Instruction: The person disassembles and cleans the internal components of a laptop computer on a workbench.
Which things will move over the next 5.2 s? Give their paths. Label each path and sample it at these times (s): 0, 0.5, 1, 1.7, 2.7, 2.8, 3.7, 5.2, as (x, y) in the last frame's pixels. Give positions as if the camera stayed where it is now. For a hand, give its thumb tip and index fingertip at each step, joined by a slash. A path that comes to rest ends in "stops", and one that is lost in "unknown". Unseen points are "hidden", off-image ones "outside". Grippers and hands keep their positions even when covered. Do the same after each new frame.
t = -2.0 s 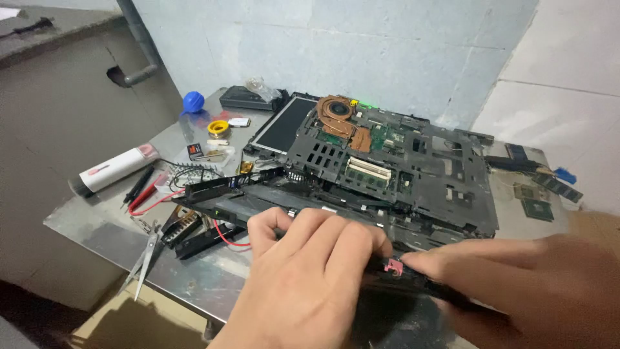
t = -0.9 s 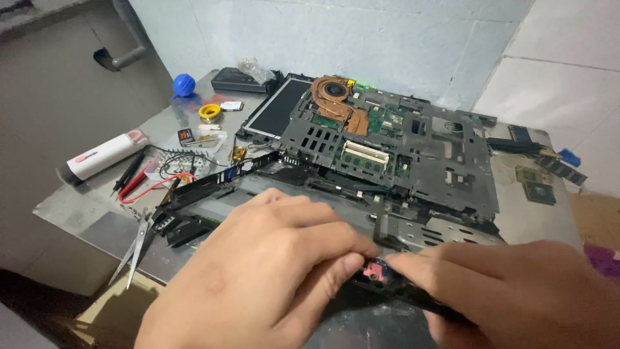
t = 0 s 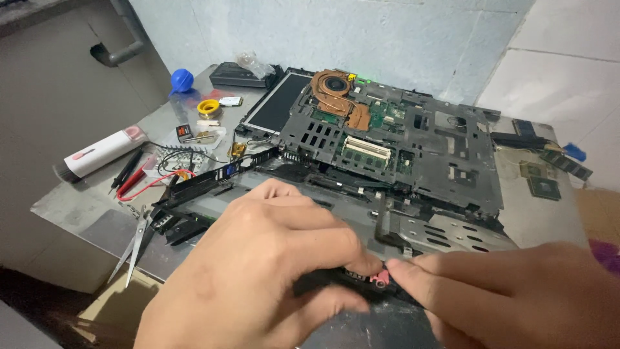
black laptop bottom case with metal lining: (347, 211) (344, 214) (343, 213) (342, 211) (338, 211) (339, 210) (340, 211) (344, 255)
small blue port circuit board: (376, 275) (376, 275) (377, 274) (374, 276) (369, 273) (368, 273) (374, 273) outside
left hand: (359, 313)/(358, 272) (355, 293)/(360, 270) (357, 291)/(359, 267) (352, 289)/(353, 271) (346, 286)/(345, 264) (343, 286)/(345, 263) (345, 287)/(363, 272) outside
right hand: (446, 318)/(397, 268) (444, 306)/(406, 271) (448, 320)/(408, 273) (450, 316)/(405, 273) (429, 310)/(396, 276) (427, 307)/(395, 272) (437, 313)/(398, 269) (378, 227)/(371, 202)

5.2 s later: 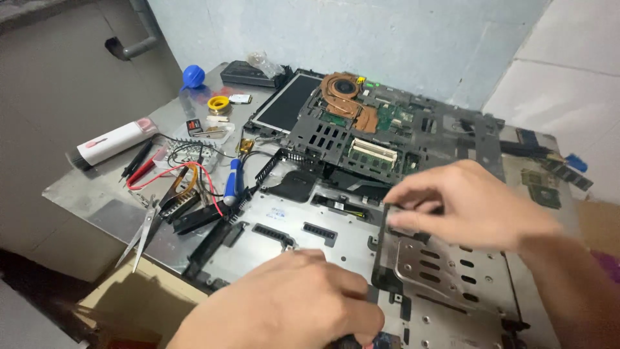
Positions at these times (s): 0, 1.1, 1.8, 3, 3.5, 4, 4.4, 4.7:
small blue port circuit board: (380, 341) (308, 262) (305, 248) (293, 220) (368, 320) (378, 348) stops
left hand: (345, 345)/(357, 339) (312, 247)/(292, 192) (295, 239)/(275, 163) (319, 228)/(305, 200) (323, 326)/(378, 295) outside/(388, 341) outside outside/(390, 344)
right hand: (386, 226)/(380, 203) (384, 298)/(344, 245) (385, 274)/(372, 264) (370, 245)/(368, 225) (415, 322)/(373, 282) outside/(383, 306) outside/(391, 304) outside/(389, 308)

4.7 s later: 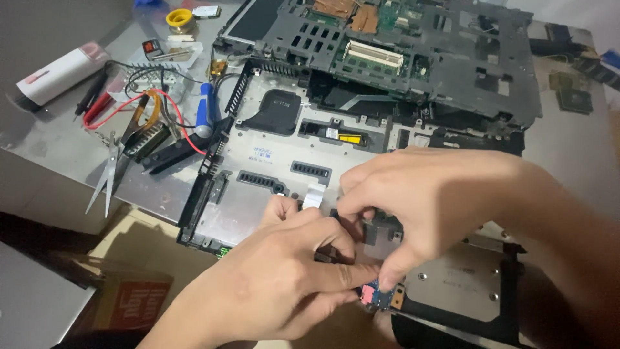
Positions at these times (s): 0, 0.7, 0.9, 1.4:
small blue port circuit board: (360, 287) (361, 289) (359, 284) (350, 279)
left hand: (337, 307)/(372, 282) (352, 319)/(371, 301) (337, 319)/(365, 306) (357, 309)/(378, 279)
right hand: (392, 297)/(372, 245) (399, 310)/(405, 269) (393, 310)/(399, 265) (402, 309)/(398, 267)

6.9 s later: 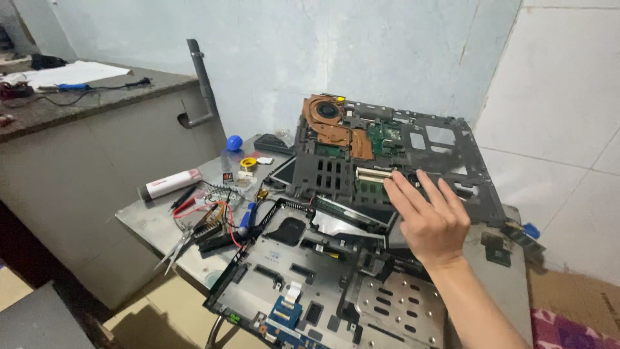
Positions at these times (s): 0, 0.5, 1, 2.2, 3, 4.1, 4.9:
laptop motherboard frame with copper fan: (392, 160) (362, 167) (340, 182) (337, 185) (364, 200) (378, 211) (355, 257)
right hand: (413, 198)/(387, 180) (392, 198)/(375, 189) (380, 212)/(369, 200) (468, 209)/(452, 215) (461, 224)/(443, 234) (571, 184)/(527, 205) (412, 211)/(423, 189)

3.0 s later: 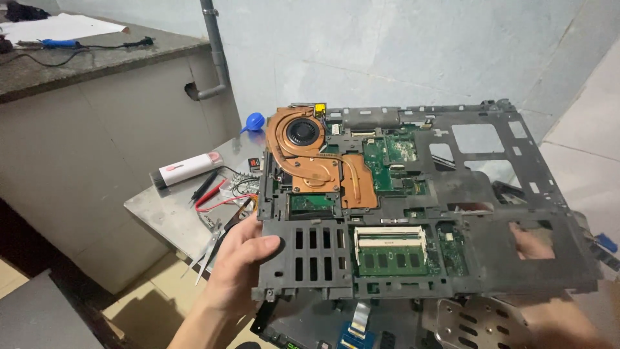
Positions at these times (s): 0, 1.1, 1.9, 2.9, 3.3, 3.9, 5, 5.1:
laptop motherboard frame with copper fan: (412, 202) (421, 212) (419, 279) (425, 281) stops
left hand: (274, 241)/(293, 213) (291, 258)/(295, 213) (309, 271)/(325, 251) (329, 274)/(311, 247) (335, 253)/(341, 253) (345, 271)/(348, 264) (350, 295)/(353, 272) (350, 301)/(356, 266)
right hand: (512, 233)/(488, 242) outside/(584, 215) (476, 222)/(490, 197) (357, 274)/(361, 269) (365, 256)/(358, 244) (371, 250)/(362, 244) stops

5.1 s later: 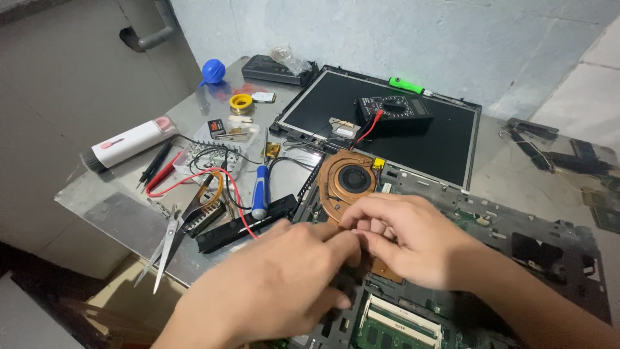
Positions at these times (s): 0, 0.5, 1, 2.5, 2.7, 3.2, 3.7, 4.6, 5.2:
white and pink cleaning brush: (131, 143) (131, 143) (131, 143) (131, 143) (131, 143) (138, 136) (296, 186) (309, 203) (347, 224)
left hand: (338, 312)/(343, 261) (321, 327)/(342, 248) (341, 328)/(345, 271) (326, 281)/(327, 270) (313, 305)/(314, 293) (122, 147)/(115, 126) (314, 204)/(296, 181) (338, 238)/(305, 199) (354, 252)/(331, 207)
right hand: (365, 239)/(346, 223) (362, 240)/(343, 230) (358, 226)/(335, 223) (340, 285)/(354, 269) (344, 303)/(339, 266) (341, 335)/(326, 289) (348, 339)/(340, 298) (353, 327)/(347, 298) (366, 309)/(358, 296)

